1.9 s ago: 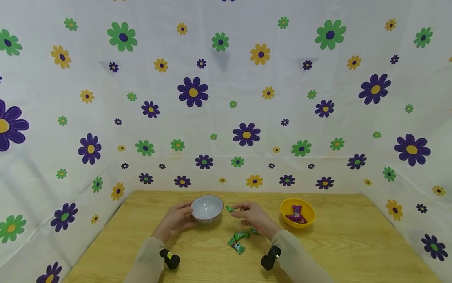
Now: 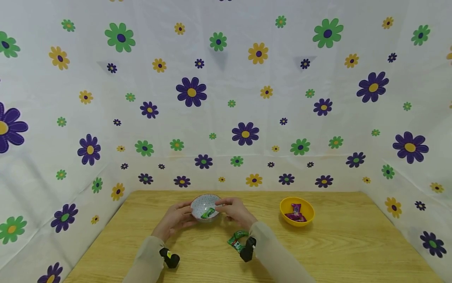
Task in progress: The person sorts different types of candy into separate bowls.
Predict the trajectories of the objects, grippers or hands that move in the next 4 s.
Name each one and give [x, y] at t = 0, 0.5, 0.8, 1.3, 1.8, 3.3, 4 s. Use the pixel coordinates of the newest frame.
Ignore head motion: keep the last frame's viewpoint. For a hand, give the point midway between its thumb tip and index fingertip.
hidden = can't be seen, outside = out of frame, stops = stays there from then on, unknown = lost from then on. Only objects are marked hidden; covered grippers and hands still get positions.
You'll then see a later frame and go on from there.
right hand: [210, 202] [217, 201] [225, 204] [237, 208] [244, 214] [248, 225] [248, 225]

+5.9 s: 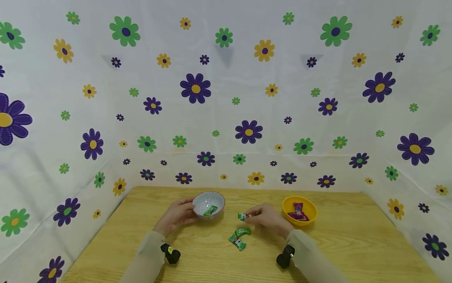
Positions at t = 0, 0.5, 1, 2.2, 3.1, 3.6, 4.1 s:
green wrapped candy: [243, 216] [229, 211] [218, 206] [207, 209] stops
right hand: [236, 212] [223, 207] [214, 202] [211, 199] [224, 208] [231, 213] [236, 220]

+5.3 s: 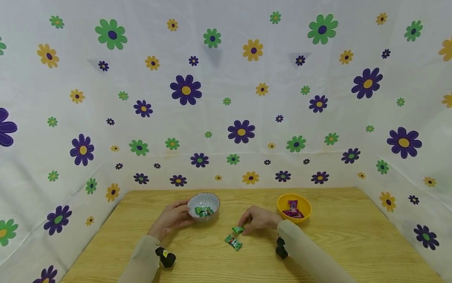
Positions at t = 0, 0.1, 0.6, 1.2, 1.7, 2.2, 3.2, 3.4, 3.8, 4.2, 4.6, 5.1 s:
green wrapped candy: [238, 230] [238, 229] [238, 229] [236, 223] [231, 216] [224, 213] [206, 205] [205, 204] [200, 206] [202, 209] stops
right hand: [233, 224] [233, 225] [234, 224] [231, 219] [227, 214] [219, 211] [203, 204] [201, 203] [198, 204] [199, 202] [202, 201] [208, 206]

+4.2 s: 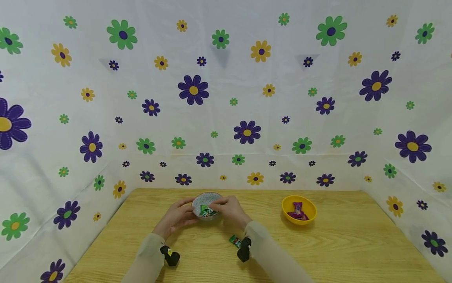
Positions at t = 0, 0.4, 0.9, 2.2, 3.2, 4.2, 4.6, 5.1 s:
green wrapped candy: [235, 241] [235, 241] [235, 241] [235, 241] [239, 242] [237, 235] [229, 226] [220, 215]
right hand: [204, 201] [206, 201] [213, 205] [227, 227] [228, 232] [227, 221] [222, 214] [215, 203]

